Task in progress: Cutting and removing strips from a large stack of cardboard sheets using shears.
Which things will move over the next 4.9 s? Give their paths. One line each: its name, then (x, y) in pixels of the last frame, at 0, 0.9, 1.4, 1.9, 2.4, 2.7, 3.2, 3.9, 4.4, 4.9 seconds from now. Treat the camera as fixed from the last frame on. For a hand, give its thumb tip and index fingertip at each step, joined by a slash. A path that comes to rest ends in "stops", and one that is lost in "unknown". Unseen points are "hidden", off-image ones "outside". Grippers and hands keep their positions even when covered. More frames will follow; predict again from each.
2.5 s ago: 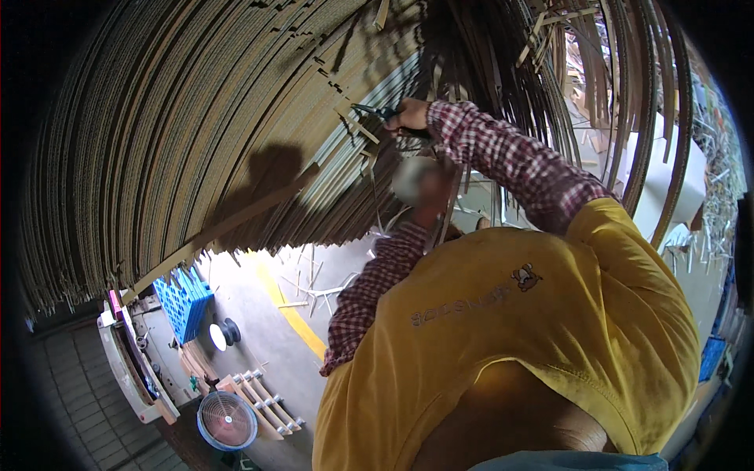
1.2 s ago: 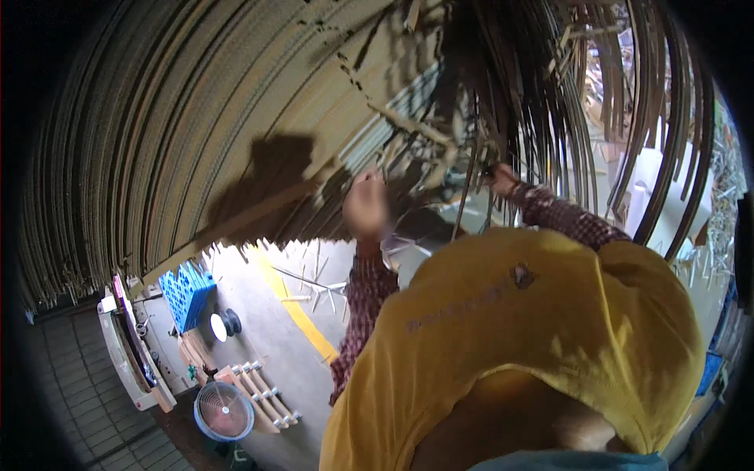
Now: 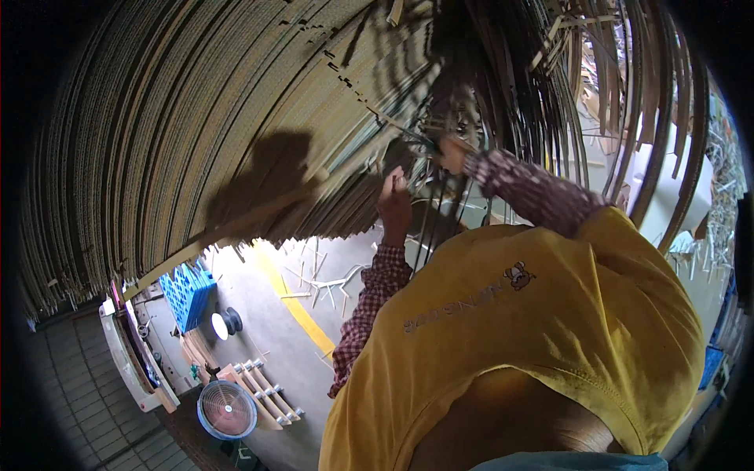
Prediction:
dark green-handled shears: (424, 142) (394, 119) (489, 174) (428, 146) (414, 132) (424, 144) (475, 166) (500, 156) (506, 156) (502, 201)
left hand: (403, 178)/(400, 167) (399, 178)/(396, 169) (408, 159)/(413, 150) (381, 176)/(384, 167) (391, 163)/(396, 154) (381, 175)/(387, 167) (371, 177)/(375, 167) (368, 180)/(371, 171) (388, 172)/(391, 163) (420, 171)/(406, 150)
right hand: (432, 153)/(438, 150) (405, 135)/(412, 137) (496, 182)/(501, 179) (437, 153)/(441, 153) (417, 146)/(431, 149) (427, 148)/(422, 147) (482, 174)/(489, 173) (505, 169)/(509, 166) (511, 170)/(520, 171) (509, 211)/(513, 205)

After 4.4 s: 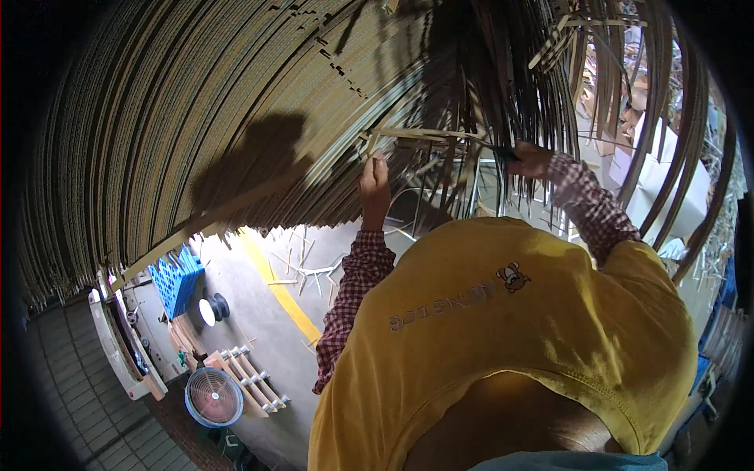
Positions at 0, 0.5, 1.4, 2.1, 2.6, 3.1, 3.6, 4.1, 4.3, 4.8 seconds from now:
dark green-handled shears: (501, 152) (494, 197) (465, 146) (416, 109) (412, 128) (471, 156) (424, 136) (448, 143) (402, 118) (518, 155)
left hand: (378, 162)/(382, 154) (411, 164)/(398, 141) (419, 181)/(415, 169) (421, 143)/(408, 125) (436, 173)/(427, 159) (407, 131)/(397, 124) (446, 171)/(444, 168) (396, 132)/(385, 128) (398, 136)/(390, 133) (393, 137)/(375, 127)
right hand: (505, 166)/(514, 168) (501, 208)/(505, 202) (467, 149)/(469, 146) (423, 126)/(427, 127) (419, 140)/(426, 138) (479, 168)/(485, 168) (436, 150)/(435, 146) (460, 155)/(462, 156) (412, 134)/(420, 135) (523, 173)/(531, 173)

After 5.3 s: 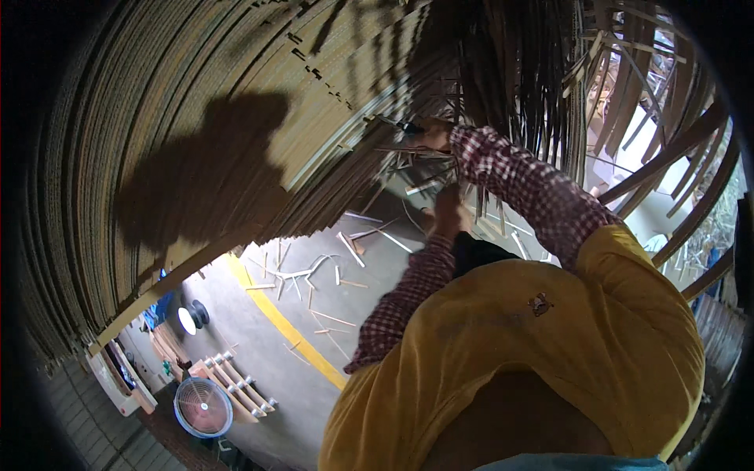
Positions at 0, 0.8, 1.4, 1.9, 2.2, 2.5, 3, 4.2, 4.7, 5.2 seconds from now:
dark green-handled shears: (404, 127) (458, 194) (496, 184) (393, 154) (466, 201) (359, 143) (390, 165) (385, 130) (481, 183) (381, 128)
left hand: (456, 191)/(453, 177) (383, 163)/(378, 157) (356, 178)/(352, 169) (334, 215)/(331, 204) (344, 209)/(341, 198) (347, 212)/(344, 199) (348, 207)/(347, 193) (370, 205)/(370, 196) (376, 193)/(372, 179) (371, 206)/(367, 194)
right hand: (412, 147)/(415, 136) (459, 198)/(458, 187) (498, 199)/(502, 192) (401, 172)/(407, 168) (467, 214)/(474, 210) (365, 164)/(378, 159) (394, 185)/(404, 180) (385, 149)/(395, 150) (479, 194)/(477, 188) (380, 144)/(387, 143)

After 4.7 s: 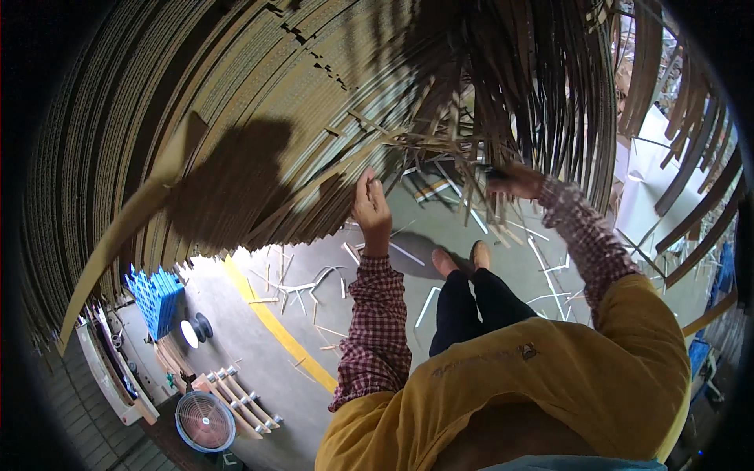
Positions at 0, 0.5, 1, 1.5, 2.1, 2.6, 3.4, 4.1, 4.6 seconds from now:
dark green-handled shears: (494, 174) (380, 115) (487, 168) (420, 129) (521, 165) (415, 147) (503, 156) (486, 113) (472, 103)
left hand: (375, 183)/(371, 169) (370, 200)/(366, 187) (360, 177)/(350, 160) (444, 160)/(440, 150) (378, 192)/(378, 181) (264, 124)/(253, 110) (333, 139)/(330, 128) (319, 126)/(315, 124) (318, 127)/(317, 128)
right hand: (492, 187)/(489, 181) (380, 132)/(388, 132) (488, 173)/(491, 175) (426, 158)/(427, 144) (507, 166)/(507, 164) (421, 167)/(424, 159) (503, 166)/(504, 161) (485, 122)/(486, 113) (470, 112)/(475, 107)

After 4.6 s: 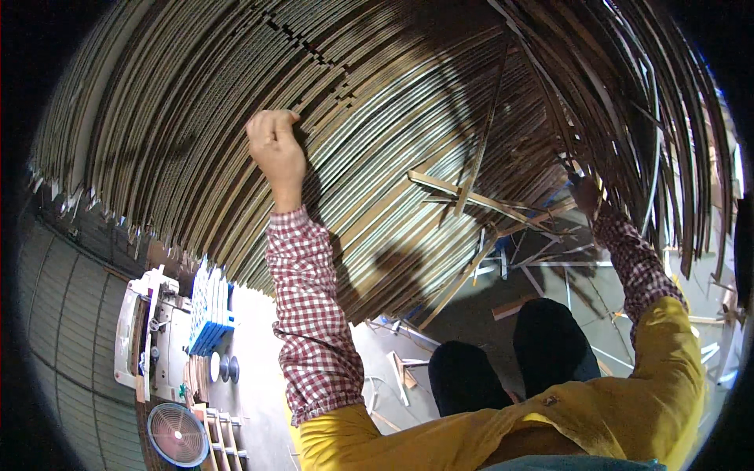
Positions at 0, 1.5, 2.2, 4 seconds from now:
dark green-handled shears: (573, 177) (367, 118) (343, 122) (603, 320)
left hand: (292, 118)/(298, 125) (187, 152)/(168, 140) stops
right hand: (571, 190)/(577, 183) (372, 138)/(395, 135) (367, 150)/(387, 145) (608, 343)/(609, 328)

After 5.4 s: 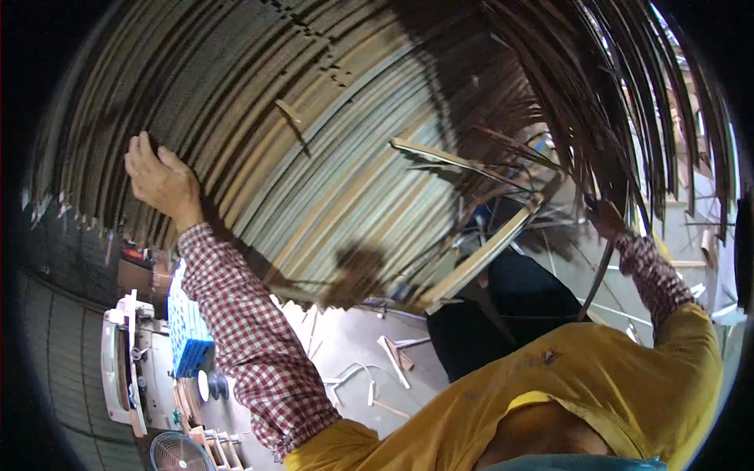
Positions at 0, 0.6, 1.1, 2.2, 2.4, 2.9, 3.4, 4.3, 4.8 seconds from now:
dark green-handled shears: (590, 204) (401, 107) (576, 191) (424, 129) (405, 113) (577, 197) (454, 159) (579, 251) (406, 121)
right hand: (575, 214)/(578, 207) (402, 125)/(425, 132) (569, 210)/(572, 214) (439, 153)/(451, 157) (405, 129)/(419, 136) (560, 207)/(562, 209) (468, 187)/(478, 182) (581, 268)/(588, 267) (406, 134)/(423, 147)

